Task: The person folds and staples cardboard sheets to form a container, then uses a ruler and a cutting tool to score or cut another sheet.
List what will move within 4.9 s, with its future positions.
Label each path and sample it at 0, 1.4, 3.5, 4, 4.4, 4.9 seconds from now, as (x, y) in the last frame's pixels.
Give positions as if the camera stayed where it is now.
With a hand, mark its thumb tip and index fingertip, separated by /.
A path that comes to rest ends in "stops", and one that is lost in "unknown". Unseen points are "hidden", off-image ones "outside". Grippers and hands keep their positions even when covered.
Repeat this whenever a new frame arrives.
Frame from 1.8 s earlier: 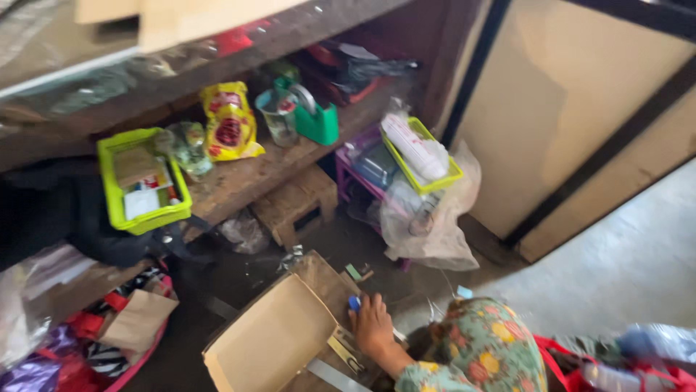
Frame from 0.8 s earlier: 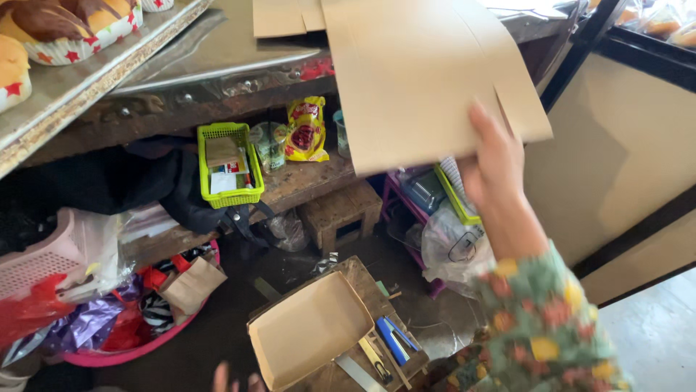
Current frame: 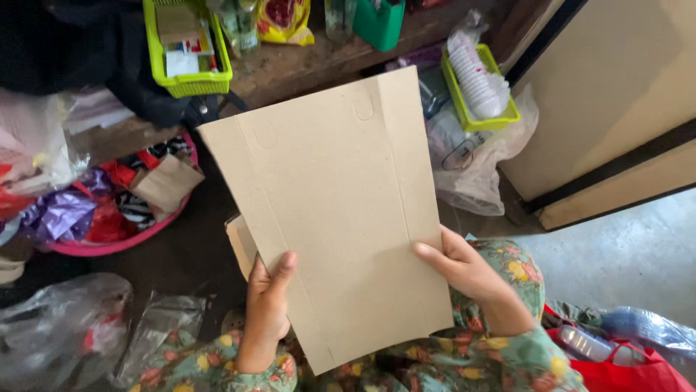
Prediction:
flat cardboard sheet: (335, 216) hidden hidden (153, 264) stops
folded cardboard tray: (239, 240) (325, 191) hidden hidden hidden hidden
blue stapler: (375, 240) (375, 240) (375, 240) (375, 240) (370, 234) (401, 228)
yellow utility knife: (352, 252) (352, 252) (352, 252) (352, 252) (352, 252) (389, 220)
right hand: (425, 242)/(409, 221) (382, 182)/(385, 169) (424, 96)/(414, 87) (364, 276)/(377, 264) (352, 260)/(385, 225) (394, 230)/(406, 223)

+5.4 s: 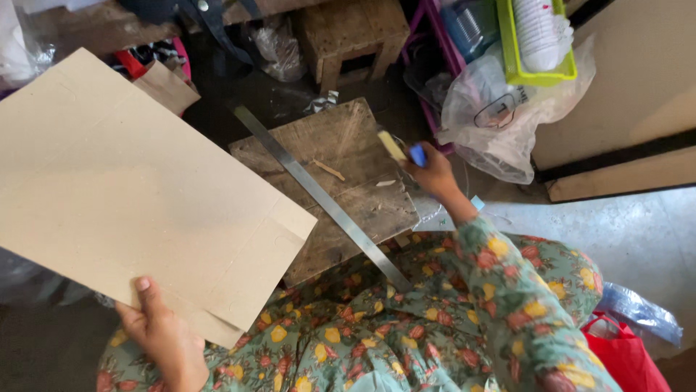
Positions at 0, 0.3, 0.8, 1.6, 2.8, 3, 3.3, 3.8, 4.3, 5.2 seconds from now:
flat cardboard sheet: (141, 196) (135, 199) (142, 200) (105, 202) (196, 201) (199, 202) (210, 195) (203, 198) (202, 200) (260, 193)
blue stapler: (418, 156) (369, 129) (349, 77) outside hidden hidden hidden hidden hidden hidden
yellow utility knife: (393, 147) (350, 126) (355, 132) (355, 132) (340, 147) (352, 142) (457, 120) (464, 140) (471, 163) (425, 229)
long steel ruler: (323, 198) (323, 198) (323, 198) (323, 198) (323, 198) (323, 198) (323, 198) (323, 198) (323, 198) (377, 178)
bunch of thin cardboard offcuts: (363, 187) (363, 187) (363, 187) hidden hidden hidden (442, 134) (465, 161) (437, 189) (429, 182)
left hand: (138, 284)/(144, 295) (137, 284)/(126, 298) (148, 279)/(145, 276) (148, 279)/(145, 281) (199, 254)/(198, 259) (203, 251)/(204, 258) (210, 248)/(208, 253) (209, 251)/(207, 255) (207, 254)/(206, 258) (252, 233)/(245, 232)
right hand: (402, 163)/(411, 152) (362, 140)/(371, 126) (347, 53)/(344, 57) (248, 22)/(244, 17) (338, 176)/(354, 161) (360, 166)/(368, 159) (446, 145)/(446, 136) (449, 160)/(455, 155) (442, 196)/(506, 153) (406, 246)/(410, 241)

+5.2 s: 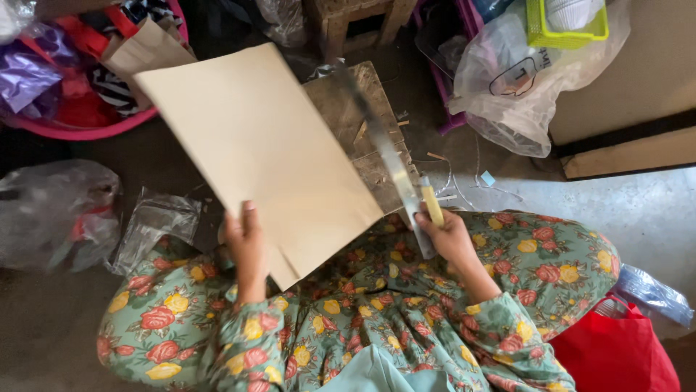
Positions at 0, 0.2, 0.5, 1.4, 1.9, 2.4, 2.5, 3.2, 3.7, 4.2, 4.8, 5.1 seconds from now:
flat cardboard sheet: (261, 161) (316, 170) (309, 173) (317, 170) stops
yellow utility knife: (432, 203) (431, 214) (406, 235) (409, 228) (420, 166) (375, 118) (384, 110) (405, 136) (411, 197) (409, 202) (406, 202) (410, 222)
long steel ruler: (383, 147) (384, 125) (352, 154) (349, 156) (354, 152) (355, 157) (355, 157) (355, 157) (353, 155) (357, 162) (356, 160) (358, 166)
small cardboard strip: (360, 132) (360, 132) (360, 132) (360, 132) (360, 132) (360, 132) (375, 130) (436, 134) stops
left hand: (253, 202)/(246, 201) (288, 204)/(283, 203) (285, 207)/(281, 205) (343, 187)/(312, 136) (362, 178)/(339, 115) (366, 174)/(339, 117) (363, 176)/(339, 116) (360, 180)/(341, 117) (358, 181)/(340, 117) (366, 178)/(340, 116) (362, 185)/(342, 118) (364, 184)/(342, 118)
right hand: (412, 218)/(416, 213) (403, 228)/(409, 227) (391, 251)/(395, 246) (391, 246)/(395, 242) (408, 185)/(414, 169) (376, 135)/(385, 129) (378, 132)/(389, 119) (393, 153)/(415, 136) (401, 210)/(407, 215) (392, 219)/(395, 220) (389, 218)/(391, 222) (387, 236)/(395, 233)

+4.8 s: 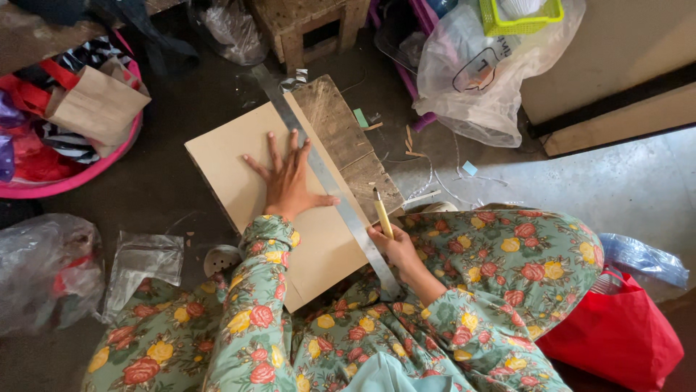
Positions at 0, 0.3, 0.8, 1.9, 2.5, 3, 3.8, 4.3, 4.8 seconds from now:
yellow utility knife: (383, 215) (389, 235) (390, 238) (390, 240) (389, 240) (389, 176) (308, 109) (301, 106) (300, 107)
right hand: (371, 231)/(374, 234) (370, 250)/(379, 244) (372, 253)/(379, 247) (376, 250)/(380, 246) (375, 251)/(379, 246) (385, 192)/(385, 186) (317, 125)/(308, 106) (310, 128)/(303, 101) (309, 133)/(304, 101)

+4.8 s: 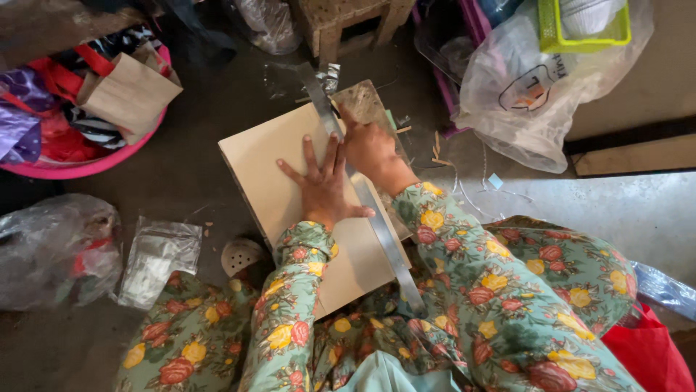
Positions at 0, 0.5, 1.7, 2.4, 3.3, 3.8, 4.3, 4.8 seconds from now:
yellow utility knife: (336, 111) (348, 138) (393, 233) (367, 138) (335, 110) (350, 144) (377, 202) (393, 237)
right hand: (343, 139)/(341, 105) (366, 166)/(358, 139) (413, 265)/(401, 230) (384, 162)/(371, 135) (347, 128)/(337, 98) (368, 169)/(355, 140) (397, 229)/(381, 198) (416, 269)/(400, 233)

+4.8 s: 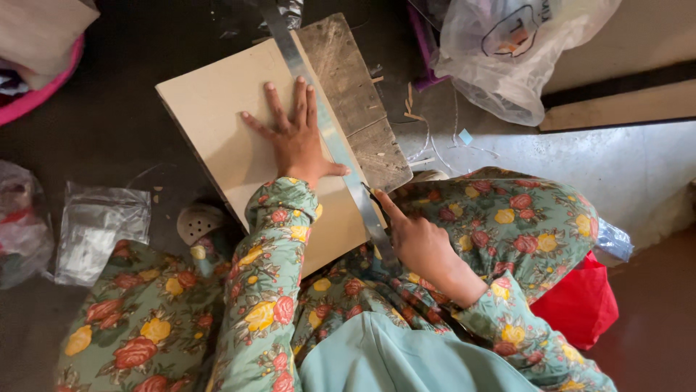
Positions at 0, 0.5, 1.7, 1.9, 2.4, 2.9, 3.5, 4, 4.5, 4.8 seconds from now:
yellow utility knife: (372, 195) (325, 63) (344, 136) (355, 161) (376, 203) (316, 58) (301, 48) (335, 121) (367, 185) (391, 195)
right hand: (396, 227)/(379, 190) (343, 88)/(323, 50) (365, 162)/(350, 129) (377, 190)/(362, 153) (403, 233)/(384, 191) (337, 80)/(318, 42) (317, 69)/(306, 34) (360, 151)/(344, 116) (393, 218)/(376, 178) (406, 216)/(399, 195)

